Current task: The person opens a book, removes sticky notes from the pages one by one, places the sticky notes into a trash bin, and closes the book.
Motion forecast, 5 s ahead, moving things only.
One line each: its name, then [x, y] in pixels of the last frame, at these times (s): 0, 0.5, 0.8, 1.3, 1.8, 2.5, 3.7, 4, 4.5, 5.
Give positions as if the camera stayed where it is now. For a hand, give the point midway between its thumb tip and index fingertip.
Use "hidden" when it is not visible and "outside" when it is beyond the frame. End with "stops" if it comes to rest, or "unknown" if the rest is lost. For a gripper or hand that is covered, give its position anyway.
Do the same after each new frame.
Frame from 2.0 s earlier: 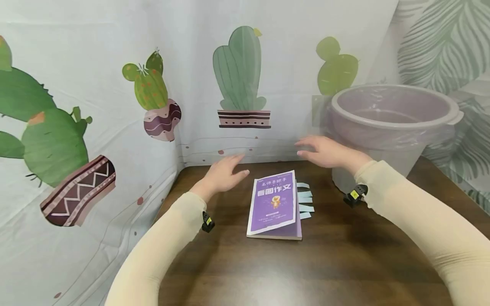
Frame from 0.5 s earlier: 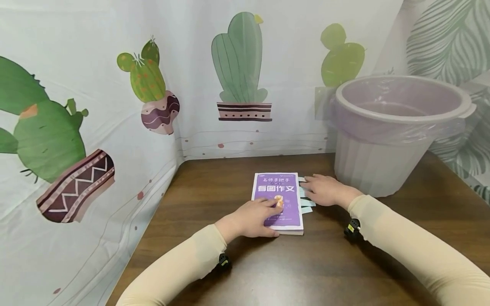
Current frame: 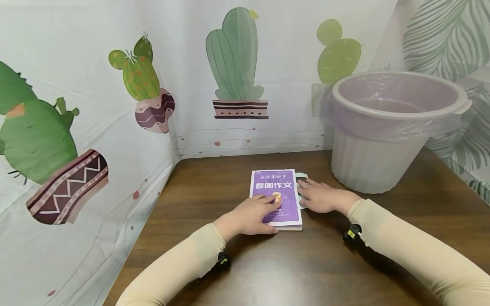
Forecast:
purple paperback book: [276, 199] [276, 198] [276, 197] [275, 198] [274, 197] [274, 195] [271, 198] [270, 199] [263, 198] [255, 200]
left hand: [275, 215] [275, 212] [274, 212] [274, 211] [274, 209] [272, 200] [255, 176] [248, 176] [230, 179] [216, 187]
right hand: [292, 193] [289, 189] [288, 185] [289, 180] [288, 178] [282, 170] [252, 168] [245, 171] [239, 179] [233, 191]

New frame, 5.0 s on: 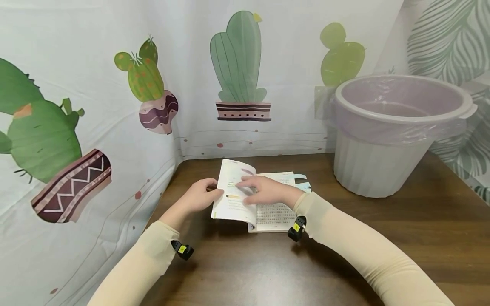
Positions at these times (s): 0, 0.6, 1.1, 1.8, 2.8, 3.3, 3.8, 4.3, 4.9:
left hand: [218, 189] [216, 200] [216, 199] [219, 200] [230, 198] [231, 198] [248, 185] [261, 184] [266, 188]
right hand: [235, 192] [233, 199] [231, 199] [231, 201] [235, 207] [242, 231] stops

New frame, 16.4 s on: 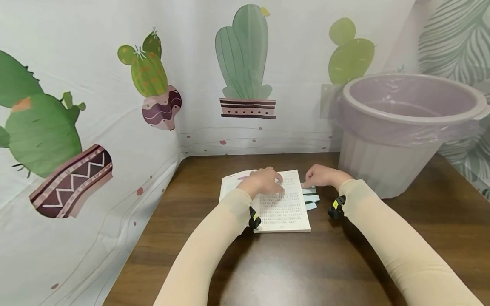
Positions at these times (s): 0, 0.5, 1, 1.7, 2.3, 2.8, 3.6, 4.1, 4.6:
left hand: [278, 185] [278, 185] [279, 186] [278, 185] [264, 188] [250, 196] [240, 201] [234, 205] [226, 207]
right hand: [301, 186] [301, 185] [301, 187] [299, 194] [299, 192] [298, 191] [284, 179] [269, 171] [254, 168]

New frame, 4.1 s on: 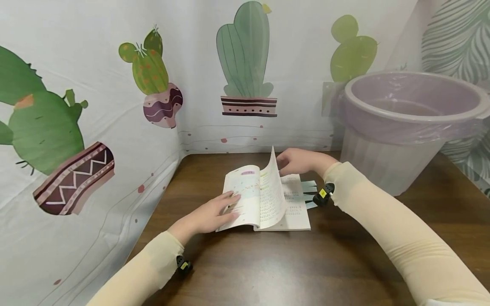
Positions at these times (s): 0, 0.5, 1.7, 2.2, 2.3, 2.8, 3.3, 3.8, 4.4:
left hand: [234, 204] [227, 205] [217, 203] [215, 203] [215, 203] [219, 203] [227, 201] [234, 193] [237, 185]
right hand: [270, 170] [255, 166] [243, 181] [242, 182] [242, 183] [241, 186] [240, 187] [242, 186] [247, 219]

